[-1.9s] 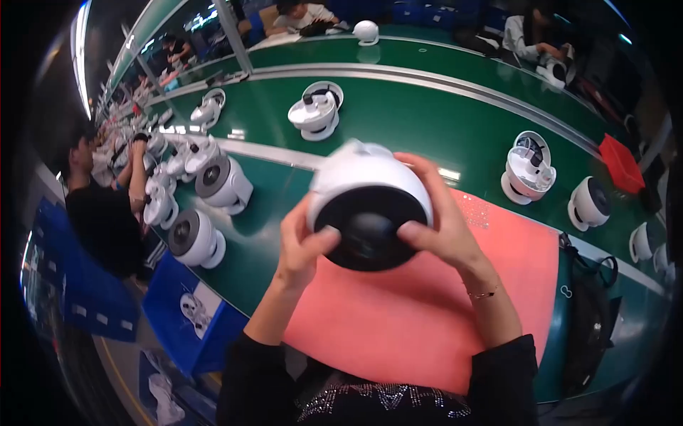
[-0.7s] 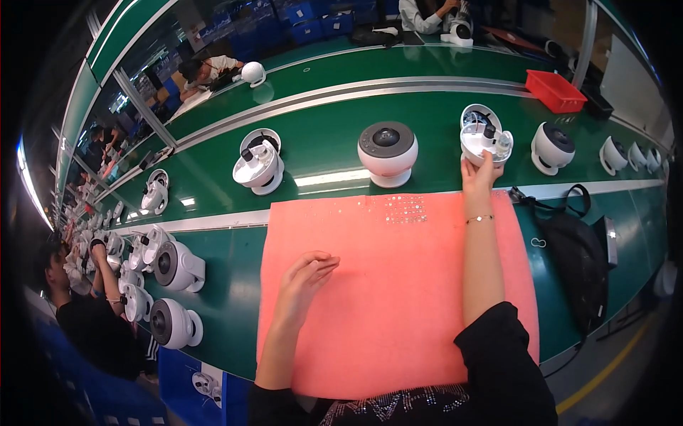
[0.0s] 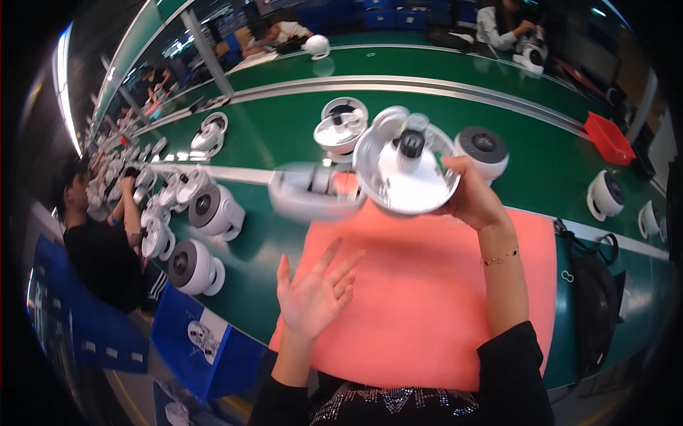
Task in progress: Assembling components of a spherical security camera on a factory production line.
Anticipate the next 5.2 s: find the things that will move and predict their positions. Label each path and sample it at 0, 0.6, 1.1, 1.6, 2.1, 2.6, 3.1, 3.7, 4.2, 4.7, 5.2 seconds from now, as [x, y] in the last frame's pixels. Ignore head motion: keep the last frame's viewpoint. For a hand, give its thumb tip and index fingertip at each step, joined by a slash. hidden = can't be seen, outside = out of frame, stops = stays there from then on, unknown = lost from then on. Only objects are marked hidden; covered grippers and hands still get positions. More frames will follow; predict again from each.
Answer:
white spherical security camera: [403, 165] [296, 314] [318, 296] [336, 295] [330, 294] [332, 289] [331, 290] [340, 288] [338, 274] [353, 211] [430, 151]
left hand: [283, 257]/[336, 242] [250, 334]/[282, 312] [298, 308]/[294, 287] [305, 317]/[307, 303] [316, 324]/[302, 306] [317, 304]/[295, 309] [321, 304]/[298, 311] [322, 301]/[298, 307] [339, 307]/[309, 251] [290, 230]/[316, 191] [398, 184]/[400, 176]
right hand: [442, 156]/[420, 165] [335, 282]/[336, 241] [367, 327]/[343, 291] [348, 287]/[355, 272] [333, 270]/[364, 277] [334, 268]/[350, 255] [337, 303]/[322, 281] [338, 294]/[320, 268] [334, 290]/[341, 235] [362, 272]/[398, 174] [457, 146]/[438, 152]

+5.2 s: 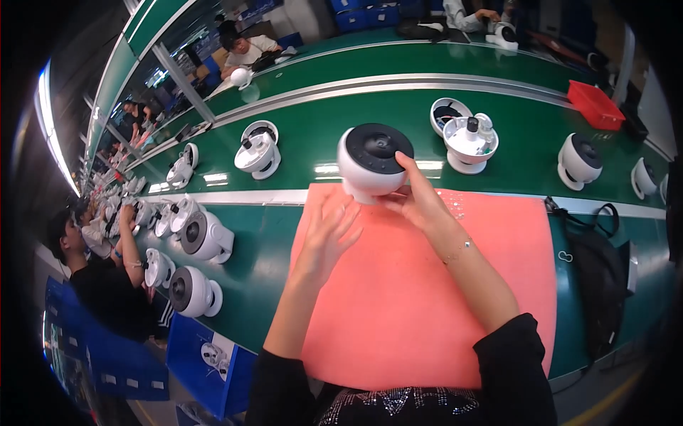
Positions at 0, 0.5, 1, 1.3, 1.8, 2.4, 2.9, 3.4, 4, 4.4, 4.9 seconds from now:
white spherical security camera: [375, 161] [425, 157] stops
white spherical security camera: [467, 137] [467, 137] [470, 98] [350, 200] [342, 309] [362, 282] [366, 310] [359, 306] [350, 305] [343, 308] [344, 306]
left hand: [333, 204]/[343, 192] [353, 246]/[365, 239] [277, 272]/[312, 253] [247, 291]/[288, 271] [232, 350]/[258, 322] [282, 310]/[269, 284] [276, 326]/[283, 316] [280, 343]/[290, 325] [286, 326]/[271, 327] [288, 324]/[272, 329] [296, 321]/[284, 327]
right hand: [397, 152]/[388, 159] [474, 137]/[469, 145] [472, 114]/[484, 104] [339, 208]/[333, 201] [294, 286]/[306, 252] [288, 283]/[285, 262] [303, 306]/[299, 282] [295, 291]/[294, 279] [299, 284]/[323, 283] [297, 320]/[292, 292] [303, 290]/[312, 273]

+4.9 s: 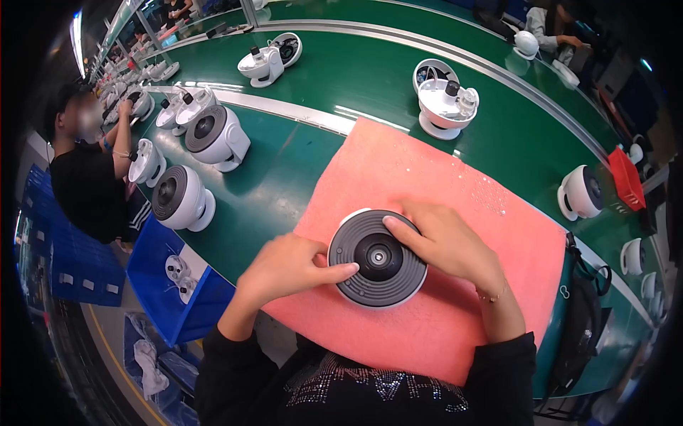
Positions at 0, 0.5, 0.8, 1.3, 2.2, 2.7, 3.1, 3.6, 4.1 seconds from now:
white spherical security camera: [378, 258] [403, 236] [453, 158] [503, 127] [467, 82] [473, 101] stops
white spherical security camera: [445, 101] [445, 101] [445, 101] [445, 101] [548, 113] [406, 172] [361, 264] [414, 242] [422, 234]
left hand: [350, 271]/[319, 272] [392, 290]/[363, 196] [389, 211]/[387, 140] [418, 111]/[430, 90] [449, 67]/[434, 83] [281, 188]/[354, 173] [247, 296]/[297, 235] [330, 290]/[325, 230] [374, 275]/[371, 233]
right hand: [388, 231]/[394, 211] [397, 268]/[430, 186] [447, 240]/[487, 120] [478, 194]/[528, 113] [562, 134]/[560, 135] [495, 162]/[465, 136] [444, 223]/[432, 188] [459, 294]/[434, 248] [458, 204]/[444, 198]

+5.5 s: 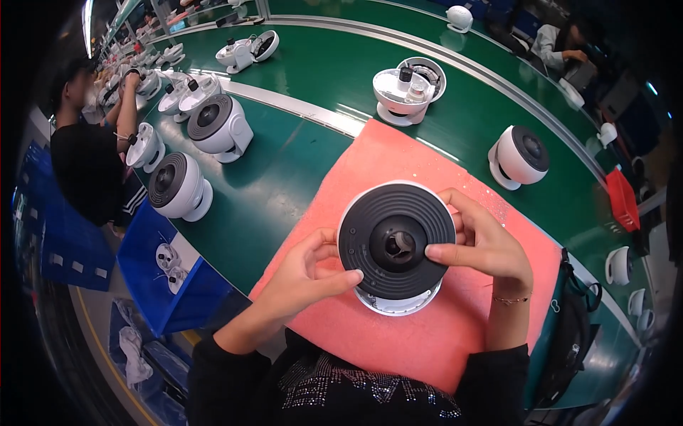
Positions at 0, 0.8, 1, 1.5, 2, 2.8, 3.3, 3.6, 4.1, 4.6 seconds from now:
white spherical security camera: [396, 245] [406, 241] [414, 236] [429, 262] [426, 257] [429, 257] [415, 256] [416, 255] stops
left hand: [358, 269]/[348, 229] [380, 230]/[369, 227] [390, 232]/[379, 224] [382, 297]/[379, 262] [408, 279]/[375, 269] [384, 299]/[386, 265] [393, 272]/[362, 257] [392, 266]/[354, 253] [399, 269]/[353, 258] [389, 270]/[356, 260]
right hand: [427, 253]/[425, 218] [446, 245]/[443, 180] [451, 257]/[452, 181] [476, 314]/[497, 279] [466, 249]/[477, 245] [470, 242]/[477, 244] [444, 225]/[465, 241] [445, 225]/[469, 232] [438, 300]/[414, 249] [446, 279]/[441, 251]

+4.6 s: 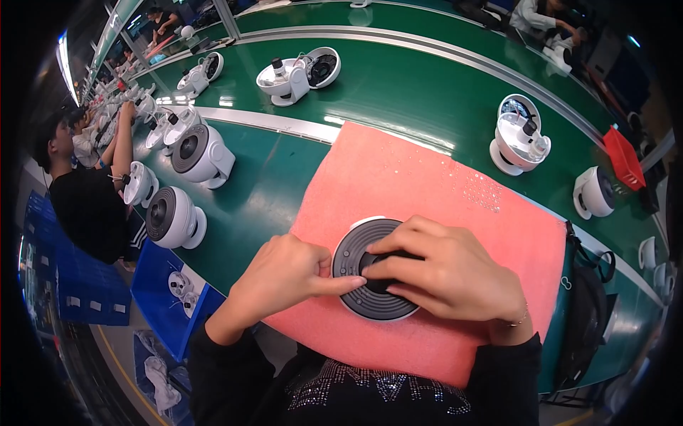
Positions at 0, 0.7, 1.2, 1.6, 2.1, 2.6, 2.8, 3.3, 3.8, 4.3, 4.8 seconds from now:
white spherical security camera: [379, 268] [382, 266] [417, 227] [455, 127] [503, 99] [550, 149] stops
white spherical security camera: [520, 136] [520, 136] [520, 136] [520, 136] [520, 136] [520, 136] [659, 180] [611, 97] [353, 257] [366, 274] [409, 254]
left hand: [345, 285]/[313, 279] [365, 276]/[361, 257] [410, 288]/[384, 177] [409, 129]/[415, 102] [490, 86]/[485, 92] [500, 197]/[501, 197] [486, 192]/[490, 195] [382, 197]/[432, 189] [253, 281]/[294, 251] [232, 331]/[281, 294] [363, 274]/[346, 222]
right hand: [394, 293]/[381, 266] [386, 235]/[394, 224] [416, 269]/[436, 140] [491, 208]/[524, 99] [551, 130]/[540, 103] [596, 153]/[583, 167] [609, 177]/[607, 188] [604, 126]/[591, 109] [418, 210]/[399, 195] [318, 363]/[268, 350] [449, 251]/[441, 214]

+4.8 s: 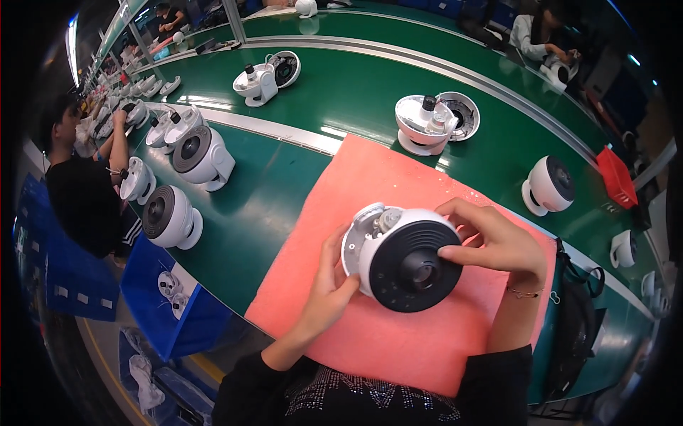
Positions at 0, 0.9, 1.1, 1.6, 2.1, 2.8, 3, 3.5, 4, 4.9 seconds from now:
white spherical security camera: [406, 259] [377, 288] [374, 284] [371, 286] [375, 287] [403, 217] [411, 162] [496, 128] [527, 150] [527, 150]
white spherical security camera: [433, 121] [433, 121] [433, 121] [433, 121] [433, 121] [433, 121] [433, 121] [433, 121] [593, 163] [403, 223]
left hand: [362, 276]/[348, 226] [345, 308]/[314, 301] [343, 305]/[310, 301] [350, 308]/[311, 304] [356, 307]/[350, 290] [380, 272]/[363, 181] [338, 155]/[372, 134] [468, 148]/[458, 143] [452, 209]/[455, 206] [269, 209]/[354, 218]
right hand: [444, 255]/[436, 222] [385, 252]/[404, 258] [385, 238]/[409, 250] [383, 317]/[366, 287] [381, 259]/[387, 255] [441, 266]/[460, 153] [442, 258]/[503, 136] [520, 142]/[504, 139] [559, 159]/[552, 167] [475, 175]/[448, 187]

